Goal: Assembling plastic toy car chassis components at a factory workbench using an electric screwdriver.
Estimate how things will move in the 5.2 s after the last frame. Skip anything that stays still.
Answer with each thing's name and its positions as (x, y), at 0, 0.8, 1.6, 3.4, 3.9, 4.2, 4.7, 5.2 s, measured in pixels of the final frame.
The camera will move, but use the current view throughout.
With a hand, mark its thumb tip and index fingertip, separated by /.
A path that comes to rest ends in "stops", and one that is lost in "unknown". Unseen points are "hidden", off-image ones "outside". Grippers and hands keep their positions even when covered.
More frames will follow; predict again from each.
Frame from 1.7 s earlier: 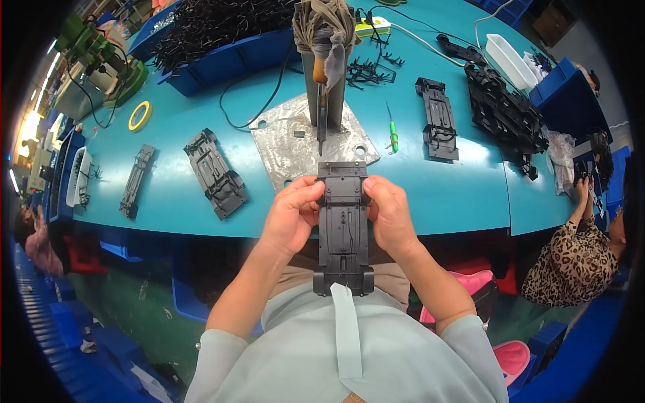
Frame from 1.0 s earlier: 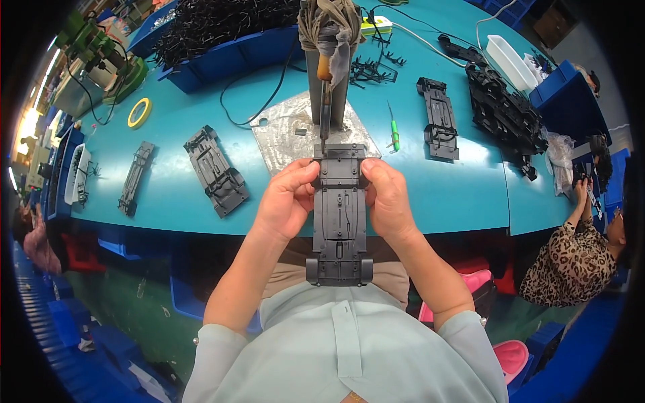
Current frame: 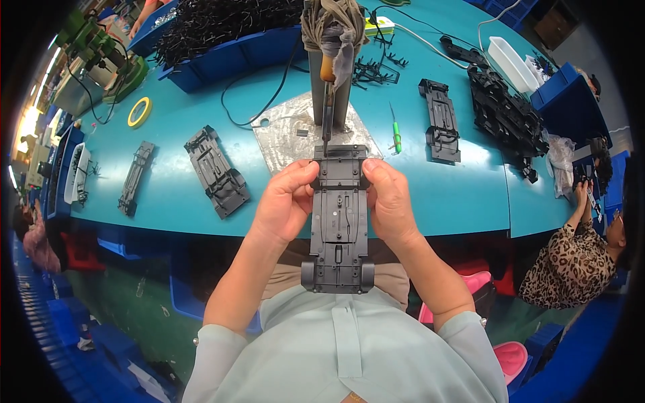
black toy car chassis: (339, 218) (337, 218) (337, 220) (323, 220) stops
left hand: (309, 163)/(320, 164) (310, 162)/(321, 165) (310, 164)/(319, 168) (286, 171)/(295, 172) stops
right hand: (367, 162)/(355, 173) (368, 163)/(356, 176) (368, 168)/(357, 179) (344, 161)/(329, 174) (343, 158)/(331, 173) stops

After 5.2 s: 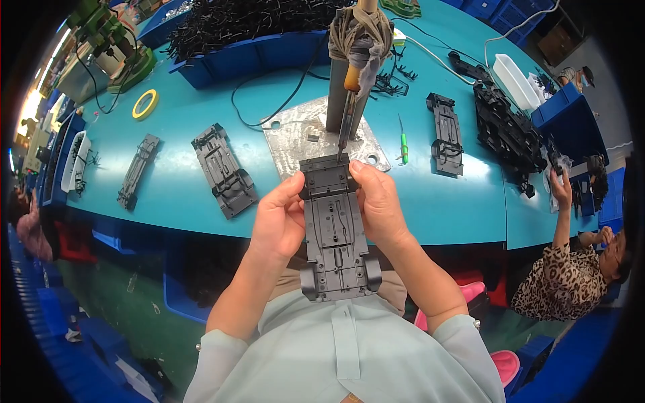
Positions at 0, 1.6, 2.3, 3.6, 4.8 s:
black toy car chassis: (334, 226) (337, 226) (328, 237) (220, 208) (183, 174)
left hand: (296, 174)/(310, 174) (300, 175)/(309, 177) (302, 200)/(309, 194) (210, 187)/(209, 172) (151, 184)/(131, 172)
right hand: (355, 162)/(342, 177) (358, 164)/(347, 179) (350, 194)/(341, 202) (334, 229)/(325, 225) (328, 226)/(323, 225)

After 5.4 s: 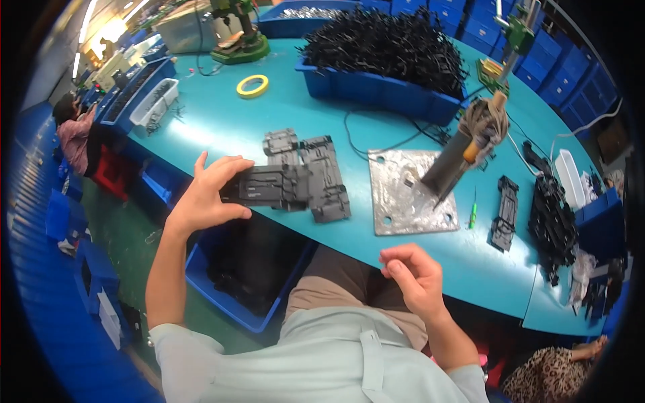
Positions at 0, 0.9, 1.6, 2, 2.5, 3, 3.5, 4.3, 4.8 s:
black toy car chassis: (264, 187) (375, 265) (491, 282) (491, 294) (468, 262) (456, 256) (450, 255) (423, 260) (275, 170)
left hand: (245, 217)/(250, 165) (358, 265)/(391, 242) (445, 284)/(444, 288) (452, 295)/(452, 299) (435, 275)/(432, 272) (422, 256)/(424, 264) (413, 246)/(423, 257) (393, 278)/(397, 276) (275, 161)/(276, 161)
right hand: (392, 263)/(387, 255) (400, 282)/(397, 279) (475, 290)/(462, 290) (456, 306)/(457, 299) (466, 280)/(452, 264) (454, 276)/(443, 265) (452, 272)/(441, 262) (417, 300)/(412, 287) (325, 195)/(338, 171)

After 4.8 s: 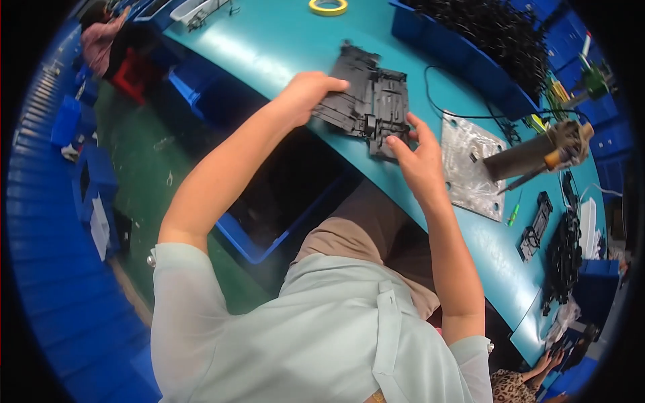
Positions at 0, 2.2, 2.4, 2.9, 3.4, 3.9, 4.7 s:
black toy car chassis: (536, 226) (536, 226) (536, 226) (536, 226) (524, 226) (501, 279) (452, 273)
left hand: (346, 84)/(344, 85) (289, 203)/(288, 203) (290, 184)/(293, 181) (397, 242)/(402, 240) (432, 279)/(437, 277) (456, 272)/(463, 267) (447, 226)/(462, 223)
right hand: (390, 138)/(408, 119) (363, 252)/(361, 235) (423, 285)/(422, 270) (535, 245)/(536, 243) (526, 228)/(528, 228) (502, 287)/(500, 274) (461, 280)/(455, 267)

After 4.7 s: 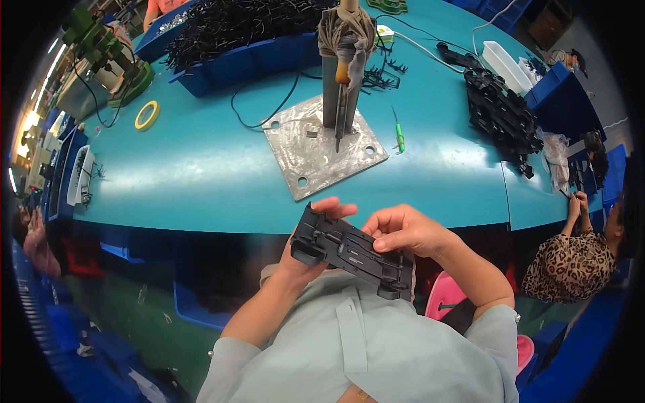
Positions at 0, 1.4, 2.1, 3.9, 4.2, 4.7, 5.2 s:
black toy car chassis: (352, 253) (306, 280) (362, 212) (377, 213) (280, 286) (277, 286) (271, 278)
left hand: (316, 219)/(333, 201) (331, 257)/(338, 248) (337, 254)/(338, 236) (343, 235)/(355, 227) (299, 234)/(315, 248) (296, 235)/(310, 242) (292, 232)/(306, 237)
right hand: (376, 246)/(364, 239) (332, 268)/(323, 256) (387, 259)/(373, 236) (381, 271)/(376, 234) (332, 291)/(324, 270) (324, 255)/(326, 249) (316, 252)/(324, 248)

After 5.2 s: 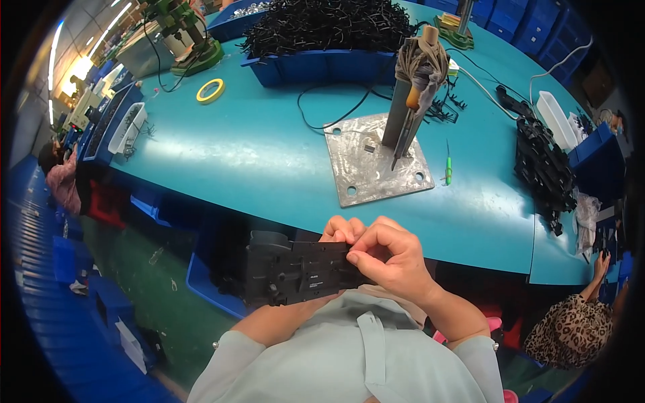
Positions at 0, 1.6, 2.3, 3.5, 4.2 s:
black toy car chassis: (304, 270) (272, 261) (338, 254) (415, 221) (415, 188)
left hand: (335, 232)/(347, 241) (295, 216)/(311, 221) (314, 217)/(318, 218) (375, 213)/(382, 217) (373, 164)/(381, 174)
right hand: (352, 257)/(361, 255) (322, 252)/(326, 245) (338, 268)/(343, 246) (399, 254)/(394, 231) (401, 210)/(400, 199)

